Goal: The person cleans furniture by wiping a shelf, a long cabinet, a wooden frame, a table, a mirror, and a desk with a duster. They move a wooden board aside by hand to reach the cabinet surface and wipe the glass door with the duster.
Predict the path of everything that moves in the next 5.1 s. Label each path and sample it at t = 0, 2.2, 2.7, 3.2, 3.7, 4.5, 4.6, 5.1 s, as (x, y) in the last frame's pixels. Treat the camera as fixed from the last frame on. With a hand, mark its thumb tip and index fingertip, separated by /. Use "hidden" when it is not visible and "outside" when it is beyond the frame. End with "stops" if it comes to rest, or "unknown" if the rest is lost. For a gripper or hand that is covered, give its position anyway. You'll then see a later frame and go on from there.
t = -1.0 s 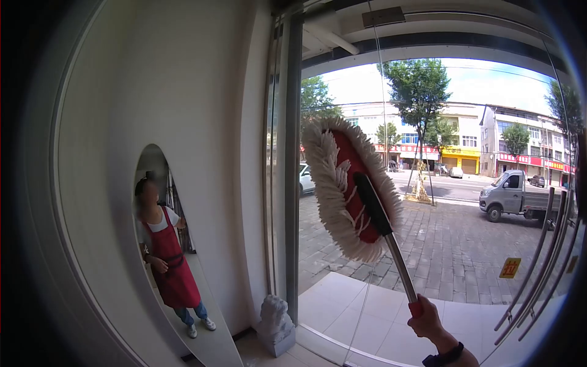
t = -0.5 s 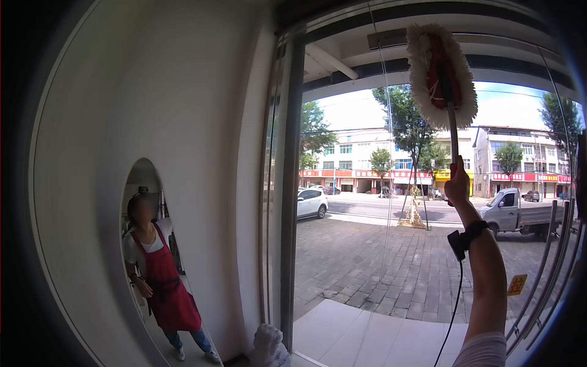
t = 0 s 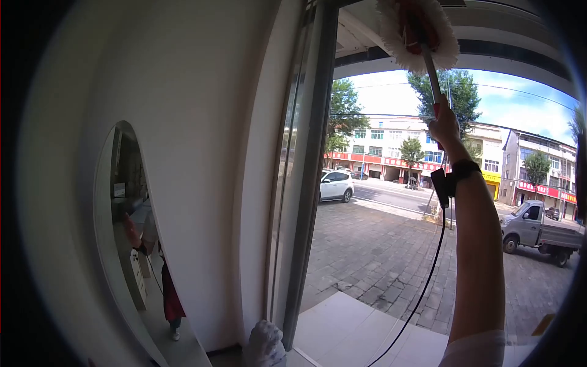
white fluffy duster with red handle: (420, 37) hidden (469, 140) (390, 222) (400, 170) (405, 178) (444, 143) (345, 208)

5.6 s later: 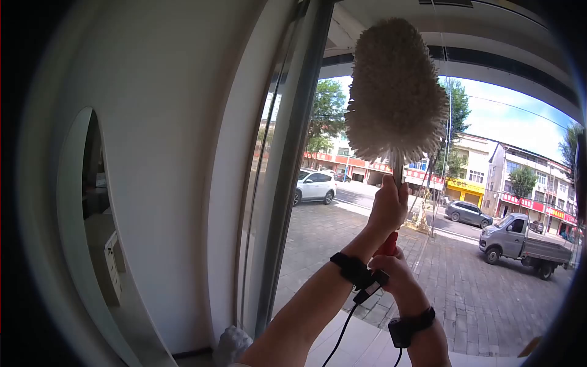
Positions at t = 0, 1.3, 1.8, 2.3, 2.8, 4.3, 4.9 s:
white fluffy duster with red handle: (396, 103) outside outside hidden hidden hidden hidden
right hand: (371, 261)/(372, 245) outside unknown

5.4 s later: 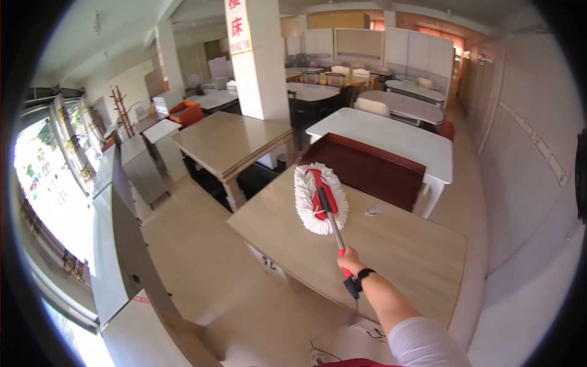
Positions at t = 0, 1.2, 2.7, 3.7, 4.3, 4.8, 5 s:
white fluffy duster with red handle: hidden (348, 268) (308, 160) (212, 152) (205, 145) (181, 140) (178, 138)

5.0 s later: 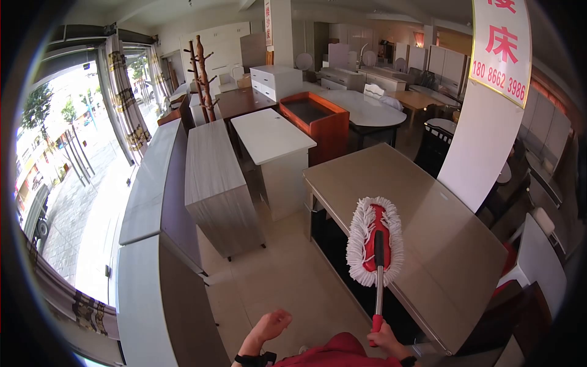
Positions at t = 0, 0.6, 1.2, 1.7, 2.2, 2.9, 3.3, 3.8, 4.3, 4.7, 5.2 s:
white fluffy duster with red handle: (377, 245) (331, 172) (450, 245) (487, 237) (398, 166) (336, 179) (328, 180) (242, 150) (207, 160) (209, 160) (254, 138)
left hand: (290, 319)/(290, 317) (303, 230)/(301, 228) (348, 226)/(347, 203) (349, 229)/(346, 205) (349, 227)/(347, 205) (322, 236)/(329, 225) (264, 241)/(259, 244) (236, 209)/(237, 213) (218, 205)/(220, 209) (223, 197)/(226, 200) (264, 178)/(267, 184)
right hand: (367, 336)/(372, 323) (329, 224)/(333, 217) (397, 322)/(408, 319) (442, 281)/(448, 281) (370, 206)/(375, 202) (366, 253)/(367, 245) (349, 243)/(346, 234) (283, 193)/(281, 190) (233, 188)/(234, 185) (240, 185)/(238, 181) (283, 167)/(283, 166)

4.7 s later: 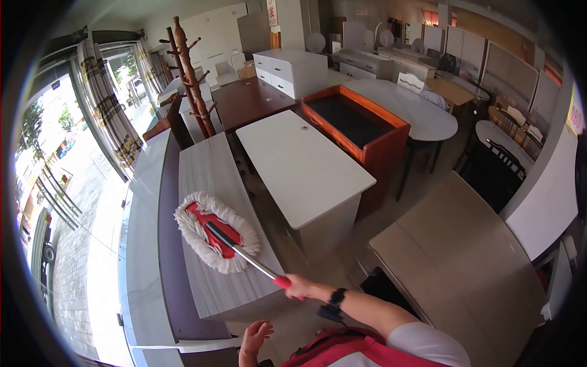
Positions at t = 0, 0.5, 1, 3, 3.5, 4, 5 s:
white fluffy duster with red handle: (218, 234) (302, 218) (320, 165) stops
grey wood-grain cabinet: (217, 216) (217, 216) (217, 216) (210, 223) (208, 224) (213, 228) (204, 230)
left hand: (267, 324)/(270, 322) (325, 278)/(328, 281) (279, 277)/(285, 282) (192, 307)/(203, 313) (181, 308)/(190, 311) (182, 308)/(188, 312) (271, 208)/(277, 208)
right hand: (289, 296)/(281, 284) (383, 302)/(378, 292) (355, 222)/(355, 214) unknown

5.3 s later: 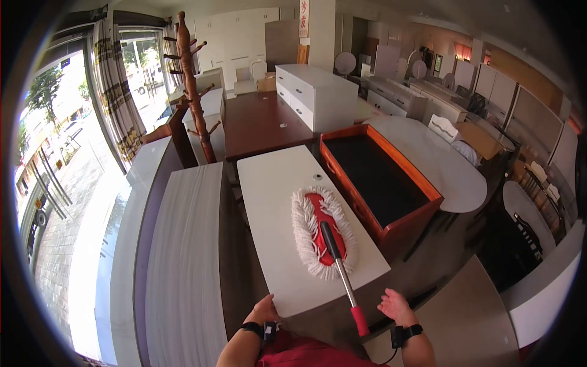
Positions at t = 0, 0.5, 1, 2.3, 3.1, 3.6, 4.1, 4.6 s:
white fluffy duster with red handle: (326, 235) (326, 235) (326, 235) (329, 187) (342, 143) (315, 142) (339, 143) (351, 141)
left hand: (274, 294)/(283, 296) (277, 291)/(282, 301) (281, 292)/(280, 297) (222, 219)/(217, 215) (214, 226)/(202, 218) (216, 228)/(205, 217) (293, 243)/(290, 229) (294, 244)/(293, 231)
right hand: (388, 289)/(385, 292) (377, 281)/(373, 289) (369, 274)/(361, 278) (353, 292)/(352, 282) (343, 200)/(350, 189) (330, 200)/(336, 190) (353, 236)/(363, 218) (343, 192)/(351, 185)

